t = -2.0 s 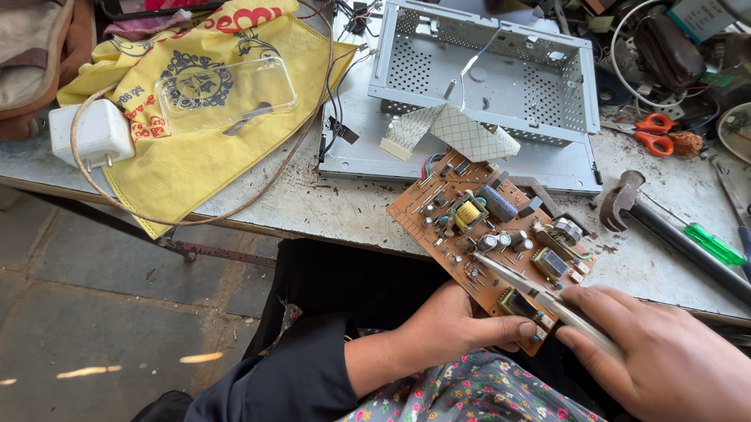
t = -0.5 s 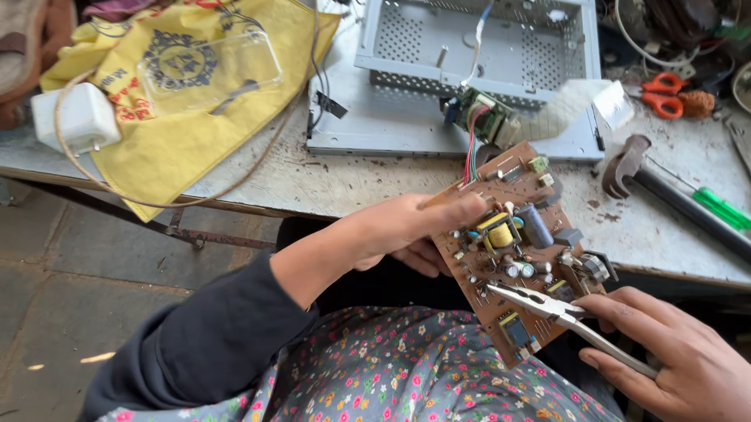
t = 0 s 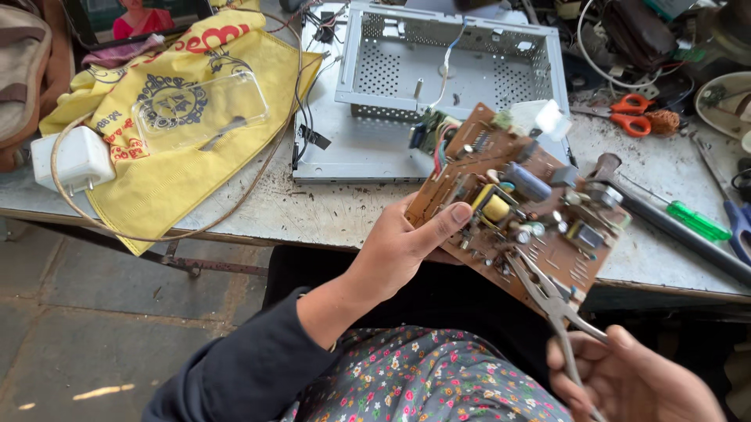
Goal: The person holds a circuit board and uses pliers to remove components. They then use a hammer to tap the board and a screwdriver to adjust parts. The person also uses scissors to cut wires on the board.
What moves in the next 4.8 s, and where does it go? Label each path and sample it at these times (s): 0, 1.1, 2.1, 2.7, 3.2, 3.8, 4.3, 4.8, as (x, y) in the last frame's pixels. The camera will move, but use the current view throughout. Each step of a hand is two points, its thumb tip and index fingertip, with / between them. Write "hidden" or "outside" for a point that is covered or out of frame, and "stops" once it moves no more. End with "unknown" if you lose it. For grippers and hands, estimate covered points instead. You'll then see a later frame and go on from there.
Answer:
brown circuit board with attached wiring: (516, 213) (489, 203) (512, 192) (491, 179) (484, 184) stops
metal long-nose pliers: (556, 308) (501, 294) (531, 282) (602, 249) (609, 229) (619, 238) (611, 237) (629, 245)
left hand: (457, 211)/(474, 201) (434, 195)/(447, 185) (451, 161)/(461, 158) (437, 156)/(443, 159) (434, 163)/(441, 159) stops
right hand: (608, 323)/(549, 355) (532, 315)/(478, 313) (544, 305)/(541, 344) (621, 283)/(562, 279) (605, 252)/(635, 230) (627, 257)/(643, 255) (623, 262)/(640, 261) (650, 270)/(671, 277)

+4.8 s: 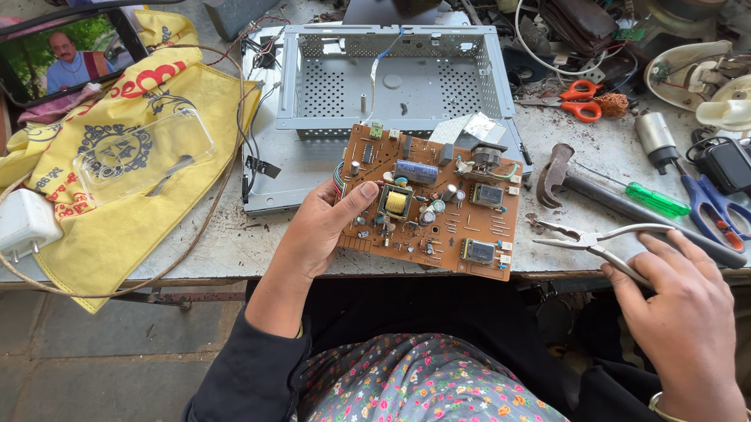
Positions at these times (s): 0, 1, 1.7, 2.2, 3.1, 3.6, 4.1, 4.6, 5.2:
brown circuit board with attached wiring: (429, 202) (435, 204) (435, 204) (429, 203) (434, 218) (412, 208) (394, 201) (392, 204) (412, 213)
metal long-nose pliers: (589, 243) (567, 234) (575, 240) (613, 217) (531, 293) (542, 275) (581, 276) (562, 261) (524, 273)
left hand: (368, 187)/(379, 180) (371, 188)/(386, 180) (370, 188)/(383, 182) (368, 190)/(379, 180) (374, 217)/(385, 191) (365, 218)/(376, 197) (365, 225)/(372, 196) (357, 216)/(370, 193) (359, 212)/(372, 206)
right hand: (611, 267)/(634, 272) (588, 262)/(596, 250) (592, 265)/(590, 248) (636, 246)/(625, 243) (586, 324)/(545, 311) (571, 302)/(553, 294) (629, 317)/(616, 303) (589, 289)/(604, 294) (528, 305)/(555, 304)

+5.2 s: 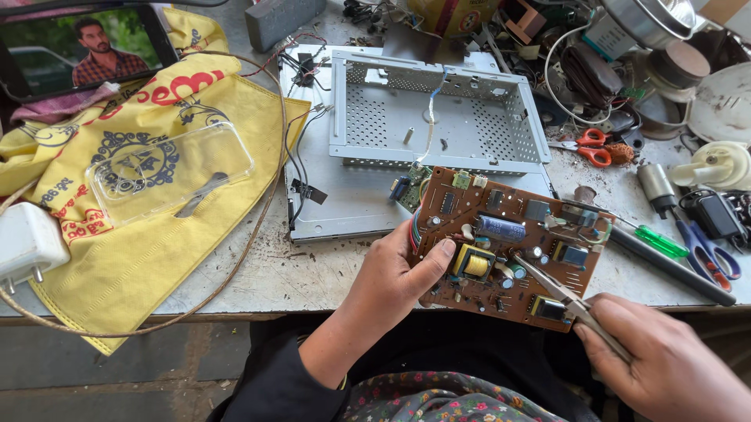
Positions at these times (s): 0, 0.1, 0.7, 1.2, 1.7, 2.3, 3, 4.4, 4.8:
brown circuit board with attached wiring: (507, 249) (511, 246) (497, 245) (510, 252) (505, 252) (484, 228) (487, 229) (497, 241) (497, 241)
metal long-nose pliers: (575, 305) (574, 299) (570, 263) (577, 297) (558, 313) (592, 283) (553, 244) (580, 188) (571, 194)
left hand: (450, 245)/(451, 237) (451, 246)/(450, 231) (447, 238)/(445, 233) (449, 239)/(450, 234) (448, 245)/(450, 227) (437, 233)/(436, 224) (443, 234)/(439, 222) (560, 216)/(568, 184) (561, 220)/(573, 191)
right hand: (582, 337)/(608, 337) (592, 336)/(611, 327) (598, 300)/(593, 252) (596, 314)/(577, 322) (587, 326)/(553, 350) (608, 316)/(585, 304) (581, 262)/(573, 243) (618, 179)/(630, 122) (605, 170)/(611, 136)

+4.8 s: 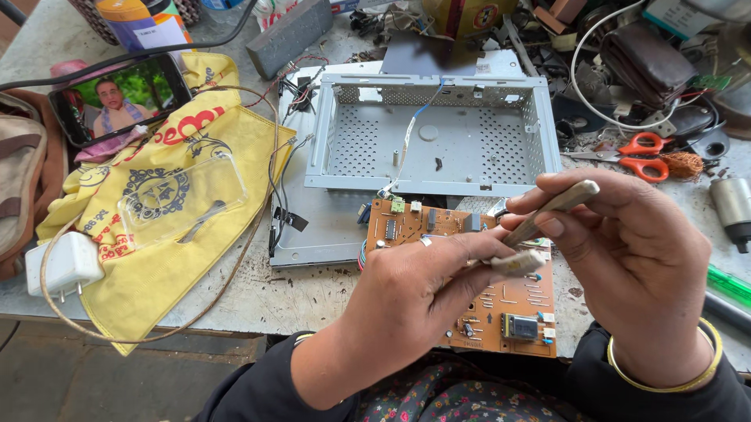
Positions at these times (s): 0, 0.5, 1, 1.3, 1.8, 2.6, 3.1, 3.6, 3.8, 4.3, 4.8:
brown circuit board with attached wiring: (467, 278) (467, 278) (467, 278) (467, 278) (458, 282) (468, 286) (472, 287) (466, 298) (465, 292) (467, 296) (489, 296)
metal long-nose pliers: (505, 246) (492, 250) (535, 246) (509, 254) (525, 288) (580, 258) (607, 285) (554, 330) (537, 343) (519, 357) (533, 351)
left hand: (489, 277)/(502, 245) (492, 275)/(499, 253) (515, 271)/(510, 251) (471, 270)/(462, 235) (403, 275)/(373, 206) (403, 290)/(374, 209) (397, 288)/(374, 212) (392, 293)/(373, 210) (396, 288)/(375, 208) (400, 287)/(379, 208) (412, 288)/(413, 240)
right hand: (553, 216)/(556, 178) (612, 240)/(592, 142) (529, 289)/(573, 223) (535, 287)/(570, 244) (536, 324)/(594, 305) (613, 276)/(616, 243) (617, 317)/(628, 328) (572, 357)/(555, 387) (554, 372)/(531, 406) (541, 391)/(500, 413) (529, 387)/(505, 405)

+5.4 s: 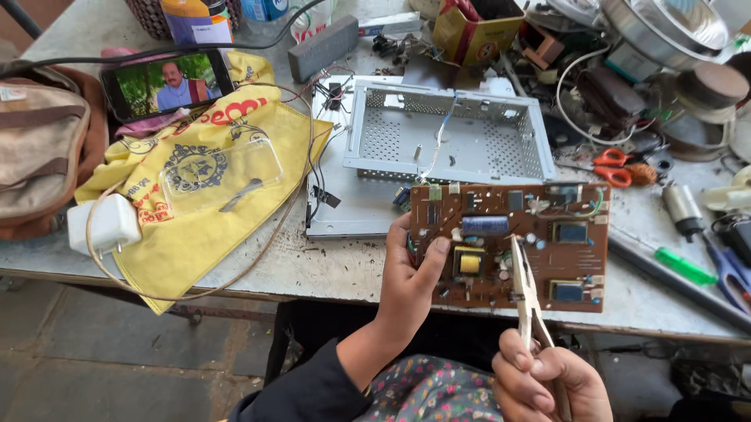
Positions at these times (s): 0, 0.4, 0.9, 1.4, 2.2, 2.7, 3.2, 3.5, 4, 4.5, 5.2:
brown circuit board with attached wiring: (508, 246) (521, 246) (519, 230) (510, 218) (502, 206) (503, 207) (511, 199) (486, 203) (455, 211) (452, 237) (488, 232)
metal long-nose pliers: (529, 302) (520, 314) (529, 307) (575, 263) (548, 277) (567, 276) (568, 260) (563, 243) (633, 235) (603, 267) (621, 272)
perforated metal chassis: (448, 132) (448, 132) (429, 132) (438, 136) (447, 128) (451, 130) (452, 132) (443, 131) (431, 129) (437, 127) (444, 123)
left hand: (442, 241)/(433, 214) (442, 247)/(432, 217) (446, 254)/(440, 237) (458, 234)/(453, 203) (458, 217)/(461, 214) (456, 218)/(460, 213) (467, 219)/(466, 217) (446, 199)/(447, 196) (409, 188)/(415, 188) (403, 216)/(403, 202) (446, 206)/(440, 186)
right hand: (537, 365)/(528, 365) (513, 354)/(494, 367) (519, 343)/(521, 332) (587, 290)/(630, 258) (559, 295)/(534, 306) (562, 283)/(554, 316) (559, 285)/(549, 259) (561, 275)/(554, 239) (612, 274)/(613, 230) (589, 309)/(595, 288) (616, 309)/(620, 294)

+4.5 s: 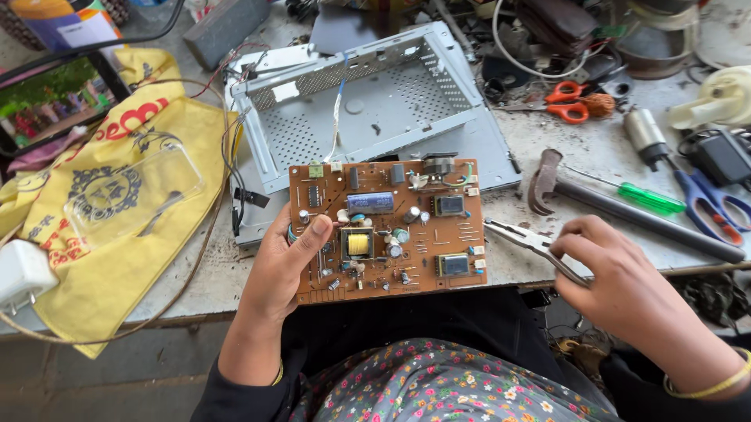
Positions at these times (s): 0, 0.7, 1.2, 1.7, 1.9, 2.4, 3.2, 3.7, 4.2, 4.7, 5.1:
brown circuit board with attached wiring: (387, 230) (423, 218) (422, 225) (455, 275) (443, 271) (430, 275) (447, 273) stops
metal long-nose pliers: (539, 244) (565, 242) (610, 224) (575, 170) stops
claw hammer: (613, 207) (613, 207) (613, 207) (613, 207) (548, 199) (546, 198) (403, 311) hidden hidden hidden hidden
left hand: (322, 220)/(331, 200) (366, 202)/(368, 175) (364, 219)/(348, 164) (390, 243)/(378, 189) (373, 243)/(344, 184) (360, 299)/(325, 226) (372, 239)/(370, 260) (368, 238)/(359, 268) stops
right hand: (552, 277)/(558, 253) (584, 271)/(588, 253) (591, 243)/(597, 231) (591, 216)/(600, 207) (592, 221)/(604, 210) (594, 211)/(599, 195) (549, 250)/(551, 220) (505, 267)/(492, 224) (486, 284)/(469, 223) (486, 280)/(467, 223) (499, 280)/(481, 233)

